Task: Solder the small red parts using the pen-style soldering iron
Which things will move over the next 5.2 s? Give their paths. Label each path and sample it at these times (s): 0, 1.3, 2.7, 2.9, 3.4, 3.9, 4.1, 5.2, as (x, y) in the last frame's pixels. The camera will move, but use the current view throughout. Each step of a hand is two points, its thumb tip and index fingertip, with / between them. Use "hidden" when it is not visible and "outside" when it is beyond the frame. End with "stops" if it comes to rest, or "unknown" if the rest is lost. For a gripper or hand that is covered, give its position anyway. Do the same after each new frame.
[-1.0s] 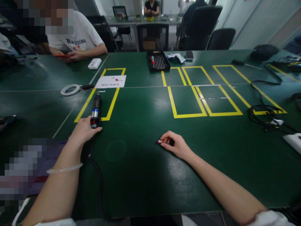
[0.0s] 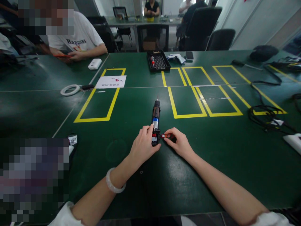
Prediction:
black and blue pen-style electric tool: (156, 122) (151, 118) (98, 111) (98, 111) (98, 111) (98, 111) (98, 111) hidden
small red part: (164, 136) (151, 134) (99, 120) (143, 129) (159, 143) stops
left hand: (158, 144)/(154, 125) (153, 135)/(149, 120) (106, 123)/(104, 120) (141, 130)/(146, 126) (157, 140)/(160, 141) (159, 144)/(158, 141) (159, 145)/(158, 140) unknown
right hand: (166, 138)/(165, 136) (169, 137)/(166, 137) (168, 138)/(164, 138) (166, 139)/(163, 138) (161, 147)/(160, 144) stops

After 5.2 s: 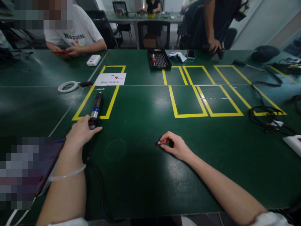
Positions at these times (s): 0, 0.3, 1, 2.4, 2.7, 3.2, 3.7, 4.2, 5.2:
black and blue pen-style electric tool: hidden hidden (142, 118) (158, 121) (152, 120) (102, 112) (93, 110) stops
small red part: (160, 143) (160, 142) (162, 137) (162, 137) (152, 138) (102, 126) (94, 124) (147, 132) (159, 141)
right hand: (162, 146)/(161, 142) (162, 145)/(161, 142) (164, 140)/(163, 137) (169, 139)/(166, 137) (168, 140)/(164, 139) (168, 140)/(164, 139) (168, 140)/(163, 139) (166, 142)/(162, 139) (161, 145)/(161, 143)

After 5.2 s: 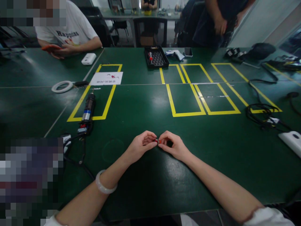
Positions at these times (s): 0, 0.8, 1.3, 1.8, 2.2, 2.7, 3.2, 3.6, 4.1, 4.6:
black and blue pen-style electric tool: (87, 111) (87, 111) (87, 111) (112, 115) (137, 118) (156, 123) (154, 122) (151, 120) (103, 111) (89, 109)
small red part: (157, 141) (158, 142) (158, 142) (158, 141) (159, 138) (161, 137) (159, 138) (152, 137) (103, 125) (92, 122)
left hand: (158, 144)/(156, 140) (144, 136)/(143, 131) (94, 129)/(84, 122) unknown
right hand: (159, 145)/(159, 143) (160, 145)/(158, 141) (160, 144)/(159, 141) (159, 144)/(158, 140) (160, 141)/(160, 138) (162, 140)/(160, 137) (167, 138)/(163, 137) stops

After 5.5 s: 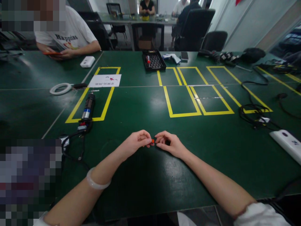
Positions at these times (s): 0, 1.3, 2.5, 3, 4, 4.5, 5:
black and blue pen-style electric tool: (87, 110) (87, 110) (87, 110) (87, 110) (135, 117) (150, 122) (150, 121)
small red part: (152, 142) (154, 141) (156, 141) (155, 139) (157, 136) (155, 137) (154, 137)
left hand: (152, 140)/(150, 139) (155, 144)/(154, 141) (154, 144)/(155, 141) (100, 122)/(87, 116) (139, 136)/(133, 122) (154, 145)/(150, 127) (155, 140)/(149, 124)
right hand: (157, 145)/(155, 139) (158, 144)/(156, 141) (157, 141)/(157, 142) (157, 142)/(155, 138) (159, 139)/(158, 135) (158, 140)/(156, 140) (160, 139)/(155, 138)

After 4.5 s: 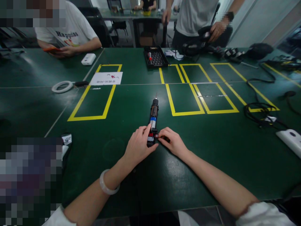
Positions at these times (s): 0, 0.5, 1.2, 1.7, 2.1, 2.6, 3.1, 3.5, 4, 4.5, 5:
black and blue pen-style electric tool: (153, 121) (153, 120) (131, 114) (91, 108) (88, 108) stops
small red part: (158, 136) (156, 136) (128, 130) (90, 121) (89, 119) (152, 136) (157, 141) (158, 140) stops
left hand: (156, 144)/(152, 125) (158, 139)/(151, 123) (131, 130)/(127, 117) (96, 120)/(87, 113) (94, 119)/(86, 120) (152, 135)/(155, 129) (157, 140)/(156, 142) (157, 143)/(156, 140) (156, 143)/(156, 140) (157, 142)/(158, 139) (142, 132)/(145, 127)
right hand: (160, 139)/(158, 139) (163, 138)/(158, 137) (163, 139)/(159, 135) (162, 139)/(158, 135) (163, 139)/(158, 135) (160, 144)/(156, 137) (157, 144)/(157, 140) (158, 143)/(158, 141) (158, 143)/(158, 140) (158, 139)/(158, 139) (159, 142)/(159, 138)

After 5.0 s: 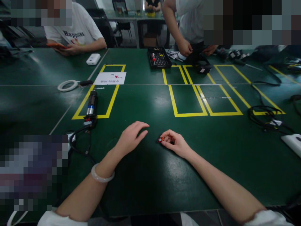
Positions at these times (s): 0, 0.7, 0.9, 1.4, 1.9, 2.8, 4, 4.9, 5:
black and blue pen-style electric tool: (91, 107) (94, 108) (107, 109) (149, 118) (157, 122) (158, 121) (100, 108) (97, 108) (97, 108)
small red part: (161, 139) (160, 140) (160, 139) (163, 134) (163, 136) (162, 136) hidden (95, 114) (115, 115)
left hand: (145, 132)/(147, 127) (108, 122)/(100, 118) (117, 122)/(108, 117) (154, 139)/(147, 123) (162, 146)/(156, 126) (165, 137)/(159, 121) (105, 120)/(97, 113) (101, 115)/(95, 112) (118, 118)/(116, 114)
right hand: (161, 143)/(161, 139) (161, 143)/(160, 139) (161, 142)/(161, 138) (164, 137)/(163, 134) (165, 139)/(163, 136) (170, 137)/(162, 137) stops

